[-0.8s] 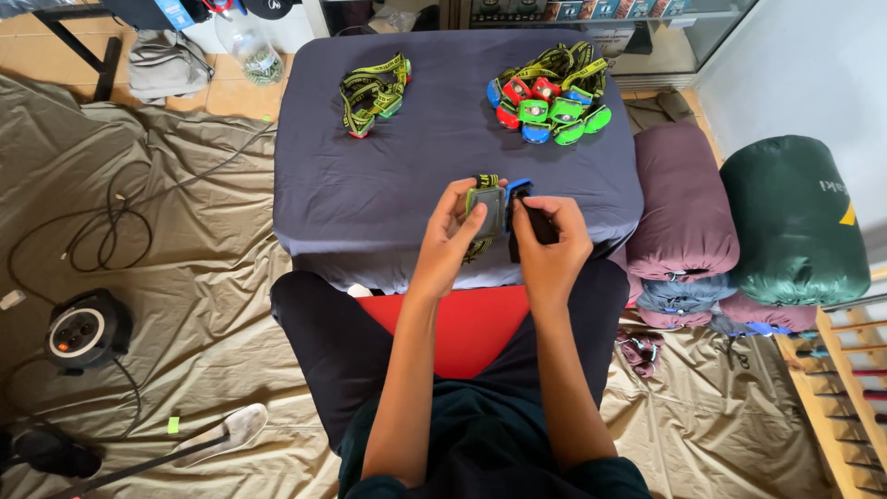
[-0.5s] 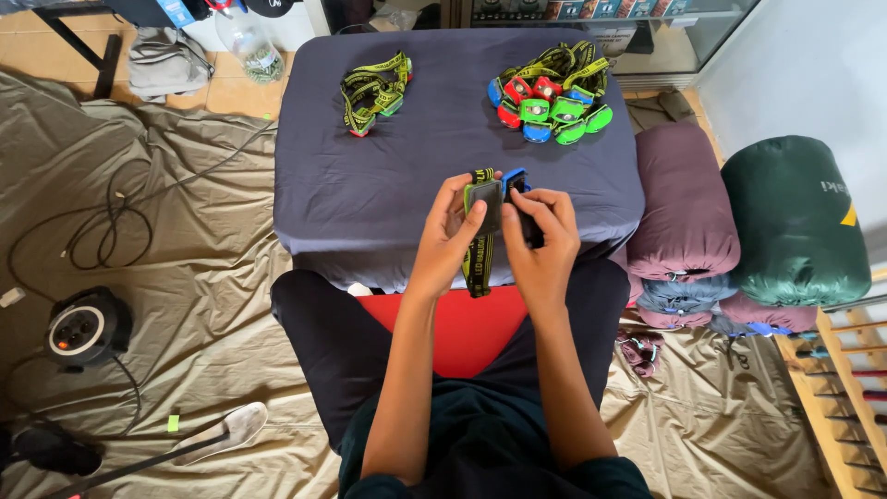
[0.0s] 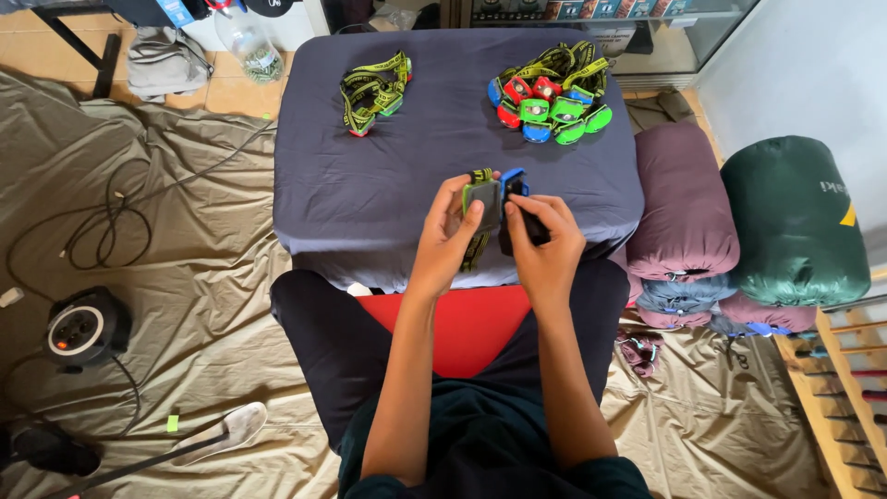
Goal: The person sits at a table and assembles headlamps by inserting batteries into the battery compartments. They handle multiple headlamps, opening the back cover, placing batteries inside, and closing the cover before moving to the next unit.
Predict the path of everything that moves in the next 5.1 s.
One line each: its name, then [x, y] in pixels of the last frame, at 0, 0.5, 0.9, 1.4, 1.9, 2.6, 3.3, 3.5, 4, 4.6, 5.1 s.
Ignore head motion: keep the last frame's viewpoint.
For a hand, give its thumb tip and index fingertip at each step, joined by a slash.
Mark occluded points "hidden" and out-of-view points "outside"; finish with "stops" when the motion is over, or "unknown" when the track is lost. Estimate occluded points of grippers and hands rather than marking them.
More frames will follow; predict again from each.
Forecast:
small black cloth: [528, 230] [535, 236] [552, 226] [544, 228] [545, 228] [540, 230] [542, 227] [537, 248] [522, 247] stops
left hand: [482, 199]/[480, 175] [474, 199]/[478, 179] [500, 200]/[497, 175] [490, 197]/[492, 177] [470, 192]/[479, 179] [464, 192]/[470, 179] [482, 197]/[492, 188] [482, 194]/[494, 186] [444, 190]/[462, 174] [448, 189]/[465, 174] [463, 197]/[459, 187]
right hand: [509, 203]/[511, 198] [514, 212]/[545, 215] [537, 195]/[562, 213] [526, 201]/[545, 211] [530, 198]/[551, 209] [516, 211]/[528, 219] [520, 198]/[520, 190] [555, 192]/[528, 188] [532, 199]/[516, 204] [521, 208]/[510, 199] [508, 218]/[517, 197]

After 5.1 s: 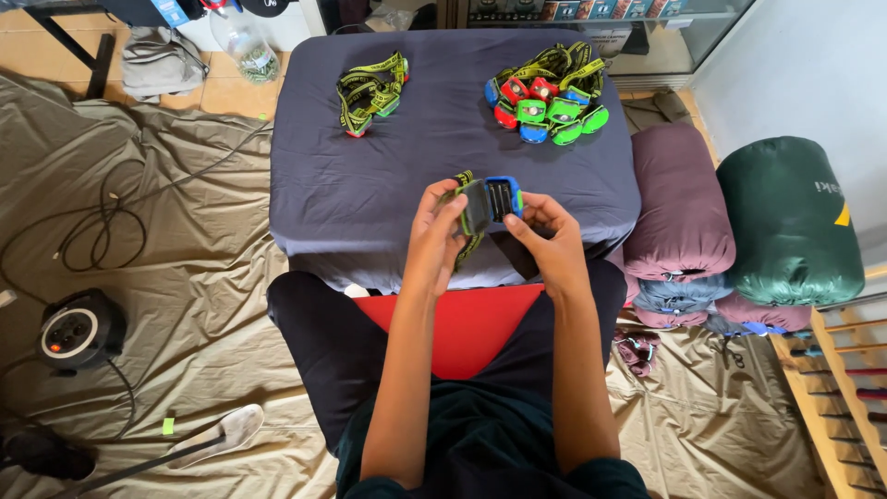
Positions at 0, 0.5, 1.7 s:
blue headlamp with yellow-black strap: [489, 202] [491, 209] [463, 229]
left hand: [462, 198]/[457, 188] [485, 204]/[472, 193] [453, 199]/[471, 206]
right hand: [507, 219]/[516, 198] [486, 241]/[507, 195] [482, 239]/[488, 218]

